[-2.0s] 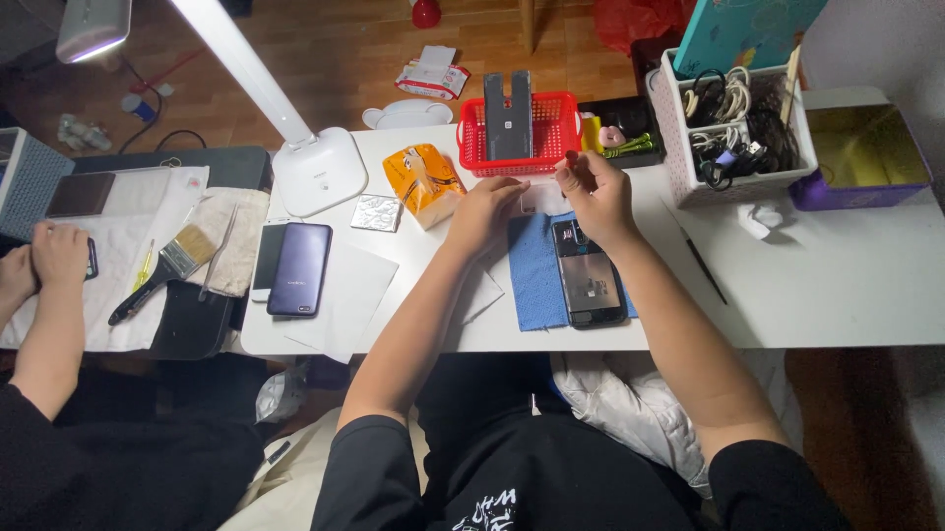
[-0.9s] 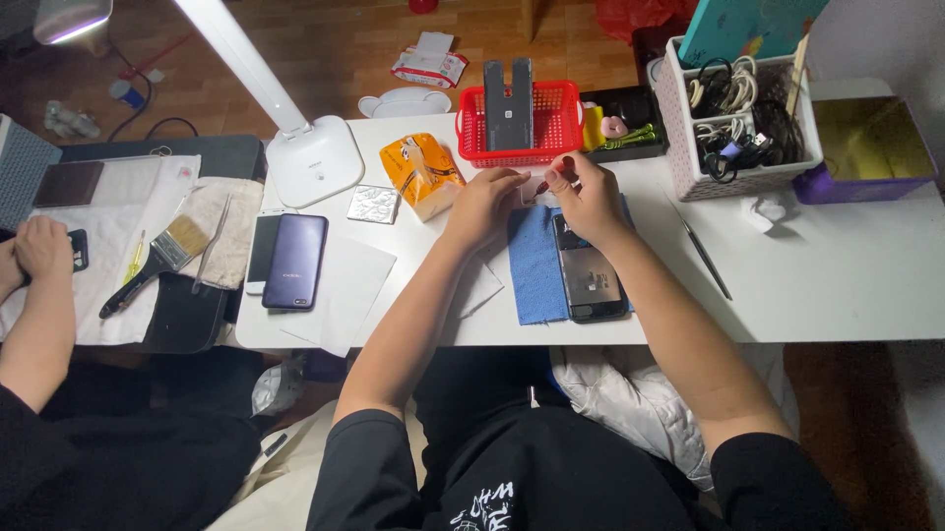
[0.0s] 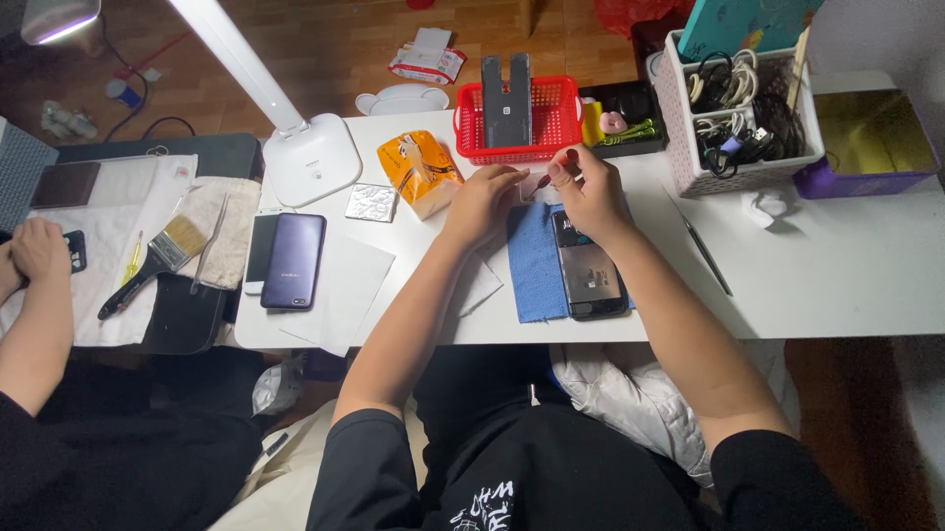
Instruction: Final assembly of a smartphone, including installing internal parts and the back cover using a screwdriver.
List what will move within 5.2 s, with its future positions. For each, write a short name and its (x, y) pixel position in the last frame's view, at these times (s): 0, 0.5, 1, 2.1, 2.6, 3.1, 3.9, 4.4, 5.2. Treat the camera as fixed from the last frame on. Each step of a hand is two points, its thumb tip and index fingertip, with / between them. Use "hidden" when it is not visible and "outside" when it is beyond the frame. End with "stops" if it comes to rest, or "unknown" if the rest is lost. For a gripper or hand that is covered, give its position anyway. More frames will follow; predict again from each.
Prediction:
red precision screwdriver: (555, 174) (559, 170) (563, 167) (576, 173) (565, 175) (562, 176) (562, 179) (568, 173) (567, 173)
left hand: (512, 190)/(524, 179) (513, 189)/(525, 178) (514, 190)/(525, 178) (524, 207)/(527, 198) (523, 208)/(528, 197) (522, 208)/(527, 197) (533, 214)/(531, 199) (550, 222)/(532, 211) (544, 214)/(532, 209)
right hand: (550, 160)/(554, 168) (556, 155)/(561, 163) (560, 152)/(565, 159) (563, 146)/(571, 164) (551, 154)/(561, 178) (547, 164)/(556, 176) (553, 161)/(558, 176) (572, 147)/(566, 164) (571, 152)/(565, 163)

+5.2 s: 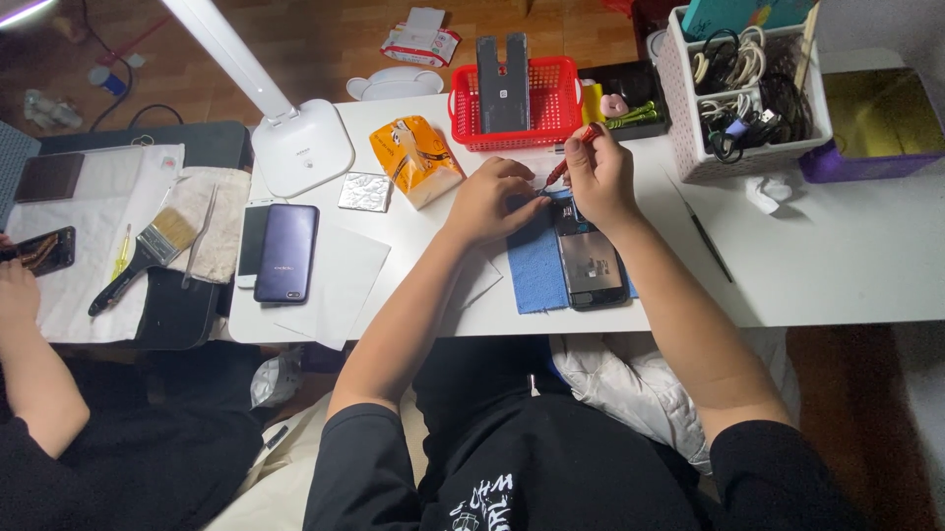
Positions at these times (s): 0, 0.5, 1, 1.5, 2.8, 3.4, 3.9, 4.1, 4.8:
left hand: (544, 202)/(532, 197) (549, 204)/(541, 189) (547, 197)/(541, 189) (547, 197)/(540, 192) (519, 196)/(528, 181) stops
right hand: (573, 137)/(566, 149) (576, 134)/(569, 147) (579, 131)/(570, 143) (577, 133)/(570, 142) (553, 150)/(560, 170) (549, 157)/(556, 165) (541, 161)/(554, 172) (534, 171)/(551, 164) (541, 178)/(538, 138)

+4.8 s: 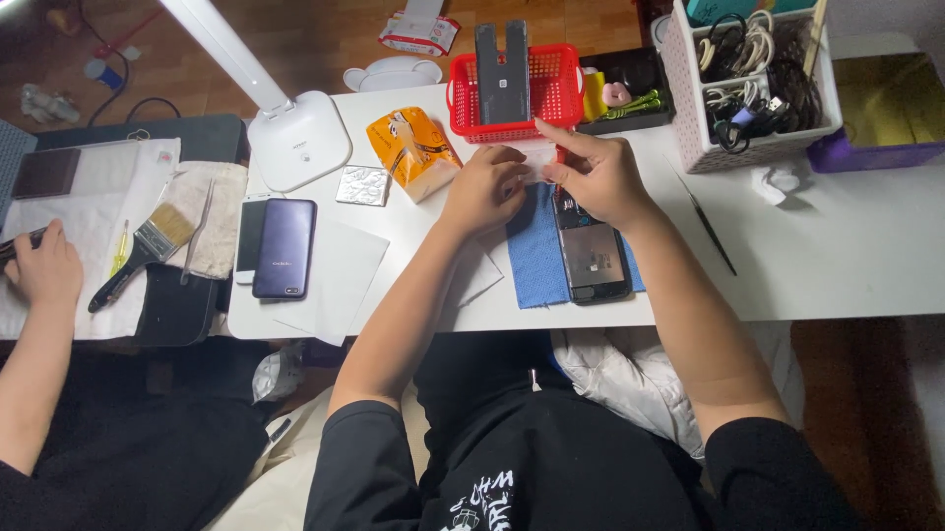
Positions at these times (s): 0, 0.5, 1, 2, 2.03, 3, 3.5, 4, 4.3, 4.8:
red precision screwdriver: (560, 165) (562, 169) (564, 169) (560, 168) (561, 167) (558, 165) (574, 152) (572, 144) (565, 152) (563, 156)
left hand: (519, 189)/(529, 174) (520, 190)/(528, 173) (521, 192)/(529, 173) (520, 192)/(527, 174) (520, 192)/(527, 175) (524, 190)/(528, 171) (524, 179)/(527, 171) (516, 161)/(527, 153) stops
right hand: (541, 170)/(538, 129) (548, 182)/(522, 134) (554, 178)/(531, 116) (553, 178)/(528, 129) (550, 177)/(531, 128) (550, 176)/(535, 124) (548, 145)/(559, 142) (555, 132)/(563, 138) (547, 143)/(557, 143) (536, 148)/(541, 143)

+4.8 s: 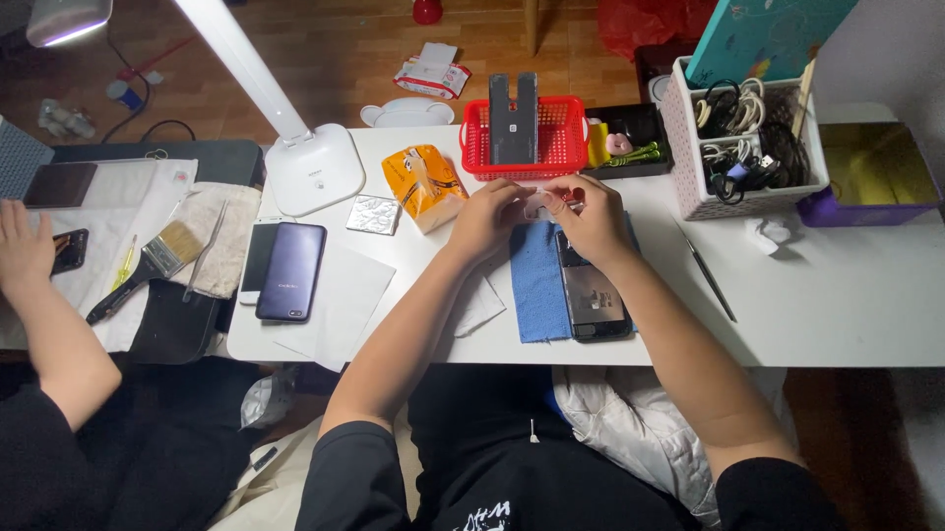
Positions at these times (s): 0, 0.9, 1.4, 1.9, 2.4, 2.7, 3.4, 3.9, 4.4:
red precision screwdriver: (567, 199) (573, 193) (577, 189) (585, 184) (583, 185) (585, 183) (589, 184) (575, 190) (577, 190)
left hand: (524, 203)/(530, 200) (525, 205)/(531, 201) (525, 208)/(531, 201) (536, 224)/(533, 217) (535, 224)/(532, 218) (535, 222)/(534, 212) (532, 209)/(532, 196) stops
right hand: (542, 191)/(547, 186) (551, 186)/(554, 181) (558, 179)/(561, 180) (572, 170)/(574, 168) (568, 173)/(571, 169) (575, 169)/(575, 165) (579, 168)/(577, 166) (563, 177)/(561, 173) (560, 179)/(558, 174)

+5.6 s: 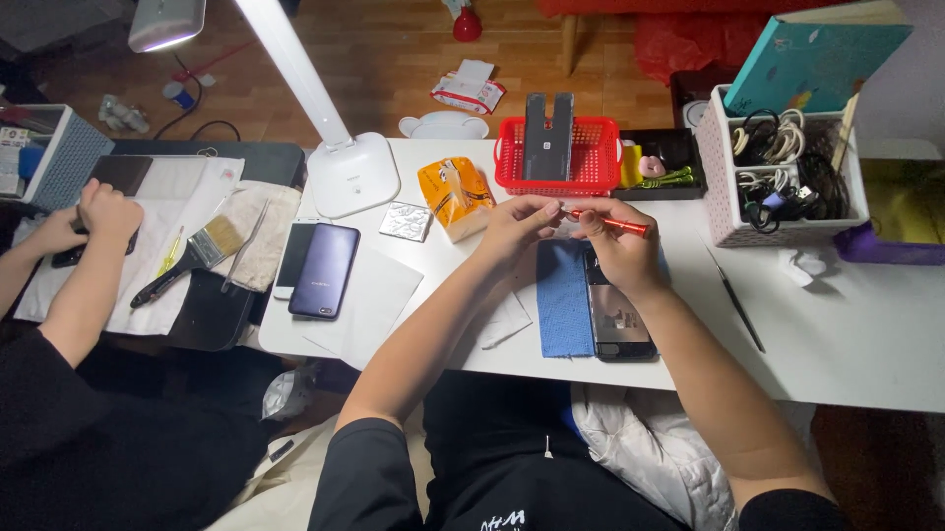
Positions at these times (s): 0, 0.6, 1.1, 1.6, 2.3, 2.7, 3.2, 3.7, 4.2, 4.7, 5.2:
red precision screwdriver: (608, 223) (606, 229) (604, 231) (602, 235) (602, 235) (602, 235) (617, 222) (715, 226) (686, 286) (690, 271) (685, 253)
left hand: (561, 204)/(561, 202) (555, 204)/(562, 205) (554, 202)/(561, 206) (552, 201)/(559, 206) (555, 204)/(561, 208) (560, 208)/(564, 212) (571, 216)/(570, 207) (560, 217)/(554, 211) stops
right hand: (582, 208)/(575, 201) (573, 217)/(569, 207) (570, 220)/(567, 212) (566, 225)/(563, 217) (569, 224)/(566, 218) (566, 223)/(563, 218) (590, 211)/(587, 199) (709, 206)/(687, 202) (687, 267)/(667, 274) (687, 252)/(670, 260) (673, 236)/(664, 248)

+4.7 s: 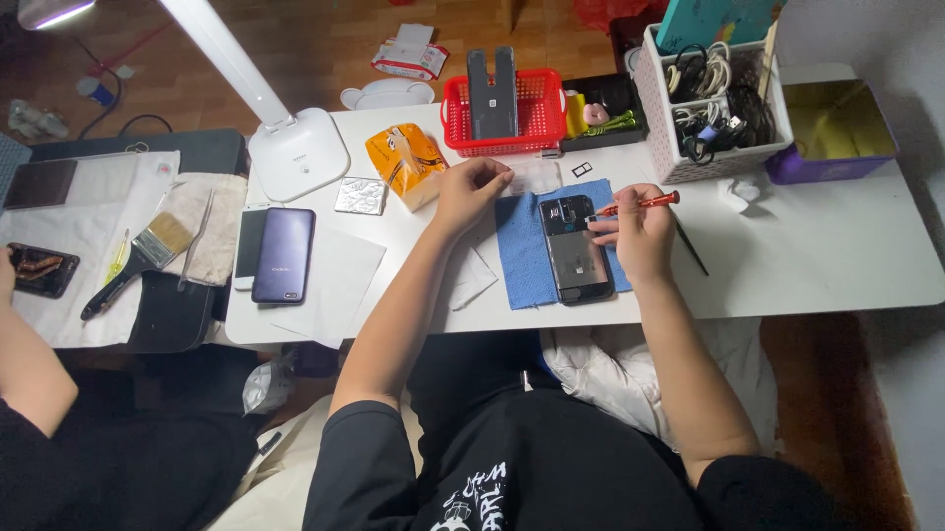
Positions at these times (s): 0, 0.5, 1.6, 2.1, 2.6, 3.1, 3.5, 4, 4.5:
red precision screwdriver: (638, 205) (632, 188) (613, 178) (599, 186) (600, 187) (596, 185) (607, 187) (609, 180) (623, 178)
right hand: (633, 186)/(619, 197) (619, 173)/(613, 187) (584, 180)/(590, 174) (568, 191)/(624, 134) (597, 187)/(601, 143) (588, 190)/(595, 144) (582, 183)/(593, 150) (593, 190)/(626, 138) (612, 179)/(640, 139)

